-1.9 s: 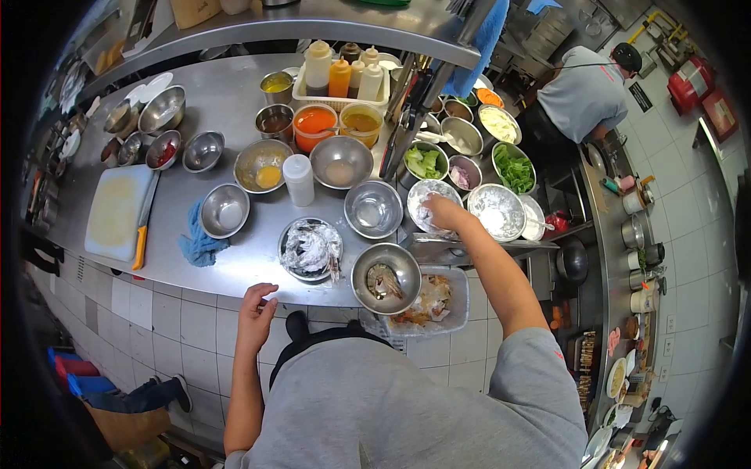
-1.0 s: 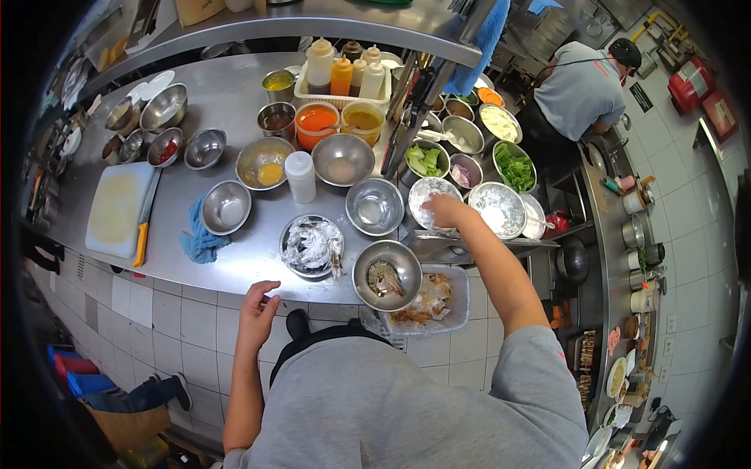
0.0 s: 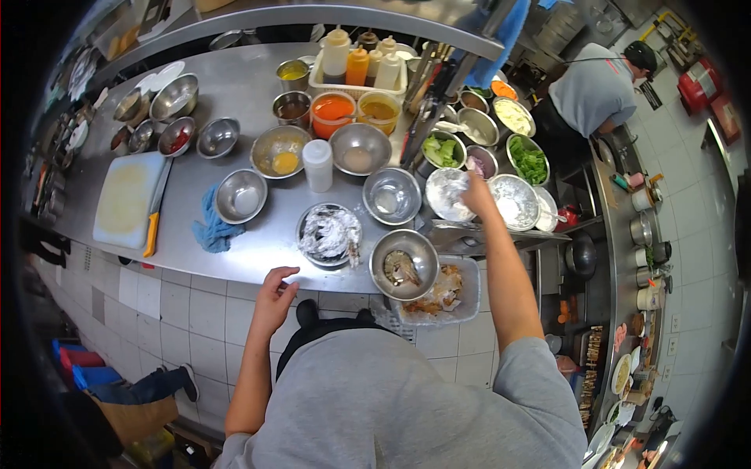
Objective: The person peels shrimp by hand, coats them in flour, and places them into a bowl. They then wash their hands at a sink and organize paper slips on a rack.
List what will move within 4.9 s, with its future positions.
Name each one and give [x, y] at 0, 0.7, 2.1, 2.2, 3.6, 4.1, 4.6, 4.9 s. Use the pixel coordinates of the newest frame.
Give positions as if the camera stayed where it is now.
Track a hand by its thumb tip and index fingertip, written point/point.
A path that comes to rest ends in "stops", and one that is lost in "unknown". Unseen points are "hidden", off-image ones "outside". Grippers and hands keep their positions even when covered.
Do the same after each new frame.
handful of flour-coated shrimp: [462, 188] [342, 215] hidden hidden hidden hidden hidden hidden
handful of peeled shrimp: [401, 269] [401, 269] [405, 273] [413, 241] [446, 196] stops
left hand: [296, 287]/[297, 272] [307, 262]/[302, 235] [403, 267]/[411, 257] [414, 243]/[423, 232] [295, 282]/[293, 268] [294, 290]/[292, 275] stops
right hand: [462, 194]/[467, 172] [349, 214]/[359, 200] [472, 195]/[471, 183] [484, 194]/[484, 185] [459, 185]/[453, 173] [456, 186]/[453, 180] [461, 188]/[453, 178] [458, 185]/[448, 176]

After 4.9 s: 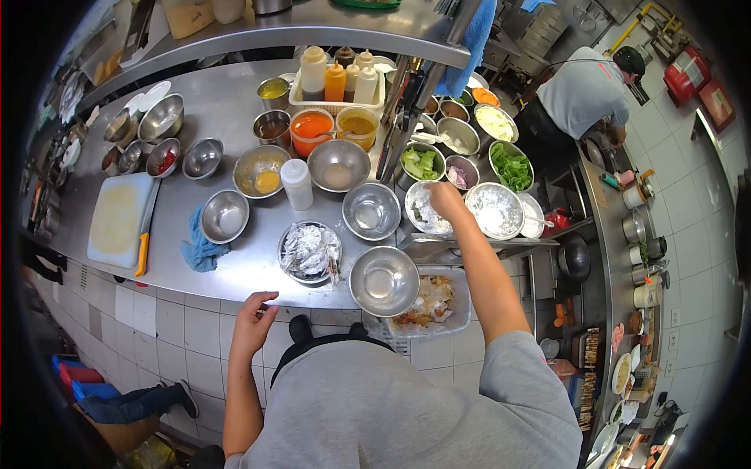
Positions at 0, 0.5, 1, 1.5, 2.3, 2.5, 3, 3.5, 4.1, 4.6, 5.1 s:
handful of peeled shrimp: [425, 209] [421, 209] [423, 209] [424, 207] [425, 210] [426, 208] [426, 208] [426, 208] [426, 210] [434, 210] [445, 197]
left hand: [277, 310]/[277, 298] [277, 316]/[277, 303] [284, 314]/[284, 303] [282, 316]/[282, 303] [284, 319]/[283, 306] [283, 320]/[282, 306] [283, 321]/[283, 308] [283, 323]/[283, 309] [284, 323]/[285, 311] [284, 319]/[284, 306] [272, 307]/[271, 294]
right hand: [437, 197]/[427, 189] [423, 218]/[412, 204] [430, 216]/[420, 206] [431, 210]/[419, 199] [430, 214]/[420, 207] [432, 214]/[426, 211] [432, 218]/[422, 205] [436, 219]/[423, 211] [437, 214]/[420, 202] [435, 211]/[437, 190] [451, 201]/[454, 186]

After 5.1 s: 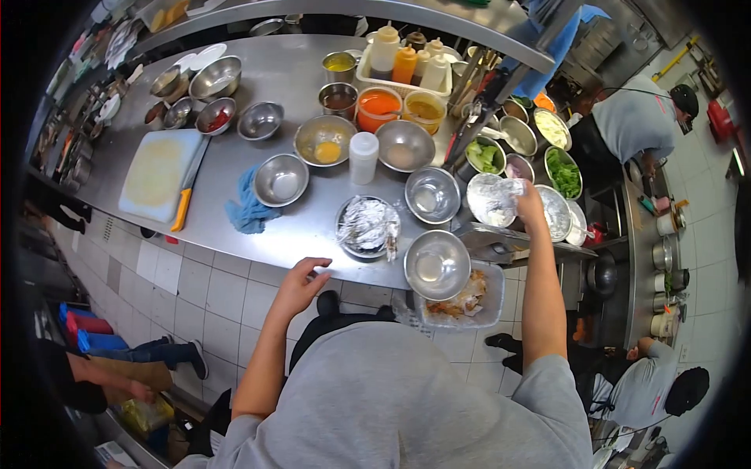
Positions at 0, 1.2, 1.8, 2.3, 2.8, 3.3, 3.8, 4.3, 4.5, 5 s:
steel bowl of floured shrimp: [367, 227] [367, 227] [370, 228] [359, 240] [270, 313] [194, 384] [138, 355] [101, 322] [91, 309] [64, 271]
handful of peeled shrimp: [507, 192] [380, 221] hidden hidden hidden hidden hidden hidden hidden hidden
left hand: [327, 276]/[327, 263] [337, 235]/[334, 218] [343, 229]/[341, 228] [337, 252]/[333, 253] [260, 343]/[256, 348] [202, 408]/[202, 413] [144, 376]/[145, 382] [104, 338]/[104, 343] [93, 325]/[92, 326] [64, 283]/[63, 285]
right hand: [512, 196]/[515, 183] [396, 225]/[401, 212] [442, 237]/[440, 225] [498, 297]/[503, 291] [480, 291]/[478, 286] [361, 296]/[359, 298] [238, 287]/[238, 288] [125, 262]/[125, 261] [107, 260]/[107, 259] [82, 234]/[83, 235]

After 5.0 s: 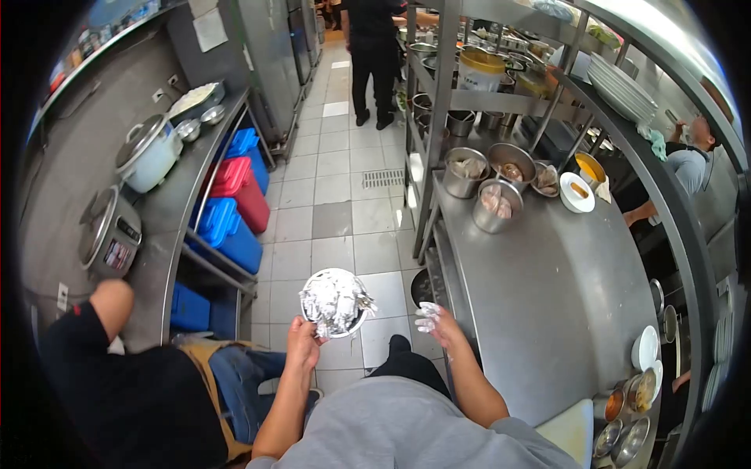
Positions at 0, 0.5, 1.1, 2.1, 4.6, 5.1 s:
steel bowl of floured shrimp: [334, 303] [303, 190] [320, 99] [386, 45] [454, 44] hidden
left hand: [314, 324]/[309, 324] [290, 209]/[286, 209] [308, 109]/[304, 108] [376, 49]/[376, 48] [450, 45]/[448, 47] [408, 61]/[411, 65]
right hand: [425, 312]/[421, 306] [387, 188]/[384, 190] [377, 132]/[376, 135] [402, 123]/[401, 123] [383, 116]/[383, 119] [353, 130]/[354, 136]

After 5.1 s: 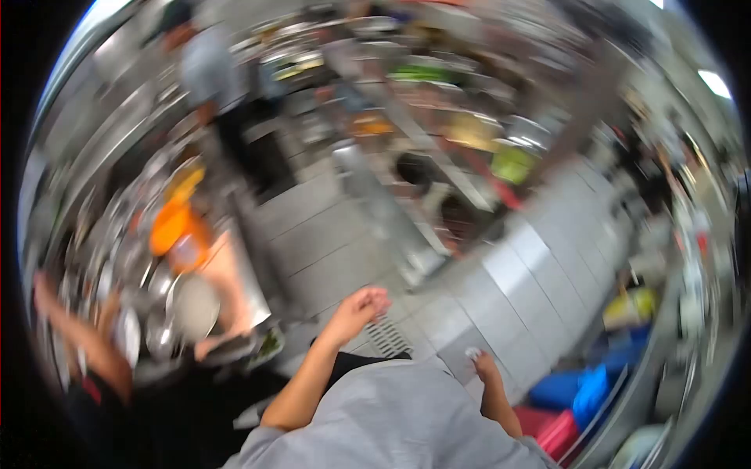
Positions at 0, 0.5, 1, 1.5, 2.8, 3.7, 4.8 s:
small empty steel bowl: hidden hidden hidden [593, 98] [593, 98] [569, 89] hidden
left hand: [381, 304]/[385, 293] [528, 280]/[530, 278] [616, 214]/[616, 214] [620, 187]/[618, 187] [605, 101]/[600, 100] [567, 87]/[564, 85] [605, 94]/[601, 93]
right hand: [471, 356]/[473, 351] [547, 310]/[545, 307] [554, 352]/[553, 351] [603, 306]/[601, 306] [641, 163]/[640, 164] [629, 147]/[628, 148] [635, 149]/[634, 150]

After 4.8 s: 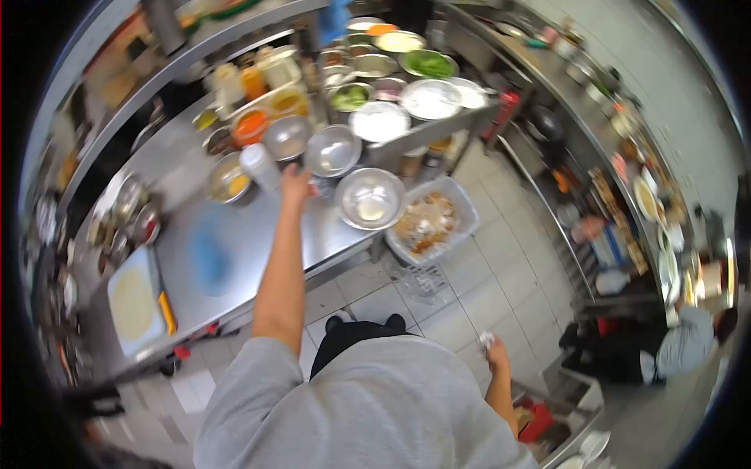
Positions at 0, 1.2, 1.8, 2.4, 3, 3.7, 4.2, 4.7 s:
blue cleaning cloth: [209, 252] [304, 215] [337, 273] [307, 249] hidden hidden hidden hidden
left hand: [310, 170]/[302, 166] [318, 210]/[323, 196] [304, 238]/[306, 235] [477, 270]/[473, 264] [557, 164]/[553, 161] [541, 69]/[539, 71] [529, 3]/outside outside
right hand: [483, 340]/[481, 337] [446, 380]/[443, 376] [479, 357]/[477, 353] [531, 291]/[526, 286] [581, 211]/[581, 213] [595, 97]/[589, 94] [521, 22]/[517, 22] [496, 13]/[494, 13]

